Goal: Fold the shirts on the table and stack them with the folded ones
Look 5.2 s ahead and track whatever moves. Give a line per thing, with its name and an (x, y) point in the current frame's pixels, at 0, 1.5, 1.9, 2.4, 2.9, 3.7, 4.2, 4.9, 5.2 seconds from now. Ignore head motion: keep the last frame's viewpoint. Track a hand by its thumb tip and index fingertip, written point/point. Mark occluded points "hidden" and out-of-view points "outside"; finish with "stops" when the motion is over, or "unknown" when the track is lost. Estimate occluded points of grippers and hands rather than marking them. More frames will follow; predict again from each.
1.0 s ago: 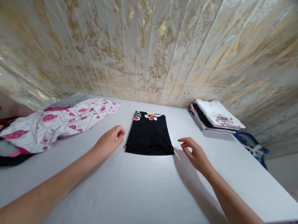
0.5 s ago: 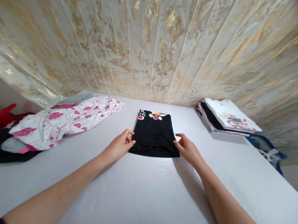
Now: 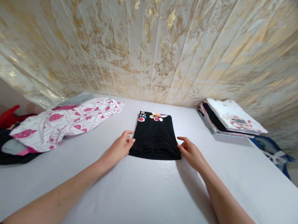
left hand: (136, 140)/(136, 136) (145, 147)/(145, 145) (152, 151)/(155, 147) (151, 148)/(151, 149) (150, 139)/(150, 139) (149, 140)/(147, 142) (150, 146)/(153, 147) (136, 131)/(135, 132) (138, 133)/(136, 133)
right hand: (179, 146)/(177, 140) (178, 145)/(173, 146) (164, 151)/(160, 149) (164, 149)/(162, 148) (171, 139)/(169, 139) (169, 142)/(168, 142) (164, 147)/(161, 148) (166, 144)/(163, 147) (174, 139)/(172, 138)

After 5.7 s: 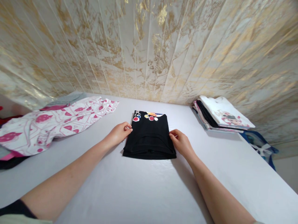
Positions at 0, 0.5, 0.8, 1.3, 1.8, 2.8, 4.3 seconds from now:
left hand: (134, 131)/(132, 130) (134, 131)/(128, 136) (133, 131)/(127, 137) (131, 132)/(128, 134) (132, 134)/(128, 136) (135, 117)/(138, 116) (137, 125)/(139, 122)
right hand: (171, 135)/(169, 135) (169, 136)/(171, 140) (169, 138)/(172, 142) (170, 138)/(172, 138) (170, 138)/(172, 141) (157, 152)/(156, 155) (167, 137)/(167, 129)

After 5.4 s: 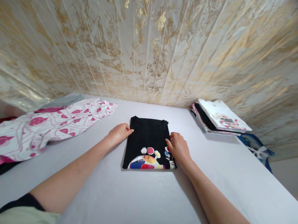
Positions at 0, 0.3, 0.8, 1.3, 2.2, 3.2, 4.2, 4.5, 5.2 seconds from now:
black T-shirt with colorful cartoon print: (149, 143) (149, 143) (149, 143) (150, 144) (151, 143) (160, 143) (168, 143) (183, 137) (235, 103)
left hand: (133, 130)/(130, 133) (133, 131)/(129, 134) (133, 129)/(130, 132) (139, 131)/(134, 132) (142, 131)/(135, 133) (165, 128)/(159, 129) (167, 135)/(167, 134) (156, 127)/(157, 126) (154, 127)/(155, 128)
right hand: (167, 139)/(170, 138) (168, 139)/(170, 141) (167, 138)/(170, 141) (167, 139)/(168, 131) (141, 155)/(146, 138) (167, 138)/(169, 137) (166, 137)/(166, 136) (187, 128)/(186, 131) (238, 100)/(236, 99)

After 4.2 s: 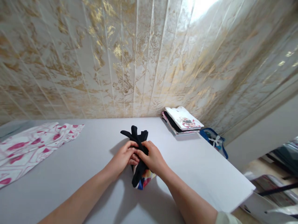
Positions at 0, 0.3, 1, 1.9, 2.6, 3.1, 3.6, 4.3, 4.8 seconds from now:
black T-shirt with colorful cartoon print: (141, 156) (153, 146) (189, 108) (183, 110) (185, 117) (183, 116) (188, 116) (188, 115) (185, 115)
left hand: (139, 148)/(139, 146) (128, 142)/(131, 140) (128, 142)/(130, 143) (129, 143)/(131, 144) stops
right hand: (138, 150)/(139, 149) (155, 137)/(155, 139) (190, 106)/(189, 105) (185, 108)/(186, 110) (198, 115)/(199, 117) (191, 110)/(193, 110) (171, 107)/(170, 107) (173, 103)/(176, 104) (172, 108)/(173, 108)

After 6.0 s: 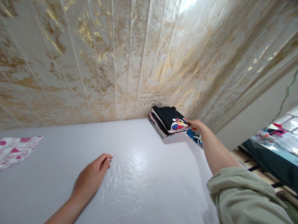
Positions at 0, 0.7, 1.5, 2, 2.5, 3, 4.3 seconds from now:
left hand: (109, 160)/(112, 160) (109, 159)/(112, 160) (108, 160)/(112, 161) (109, 160)/(112, 161) (109, 160)/(112, 161) (109, 159)/(112, 160) (102, 171)/(109, 165)
right hand: (184, 121)/(188, 124) (187, 117)/(187, 117) (177, 114)/(176, 112) (165, 113)/(170, 115) (159, 112)/(161, 111) (172, 118)/(175, 117) (115, 166)/(112, 157)

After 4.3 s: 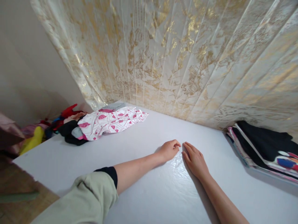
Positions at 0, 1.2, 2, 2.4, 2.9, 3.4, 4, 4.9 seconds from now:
white shirt with pink fruit pattern: (111, 121) (175, 166) (167, 165) (175, 178) (161, 156) (161, 157) (169, 165) (172, 163)
left hand: (177, 148)/(181, 147) (166, 147)/(170, 144) (151, 132)/(150, 132) (149, 135)/(149, 133) (151, 200)/(149, 198) (146, 144)/(147, 143) (153, 125)/(155, 121) (164, 132)/(164, 136)
right hand: (184, 152)/(182, 144) (197, 146)/(190, 143) (193, 158)/(188, 153) (216, 164)/(214, 164) (186, 145)/(181, 140) (199, 162)/(194, 160) (196, 152)/(196, 146) (201, 153)/(204, 147)

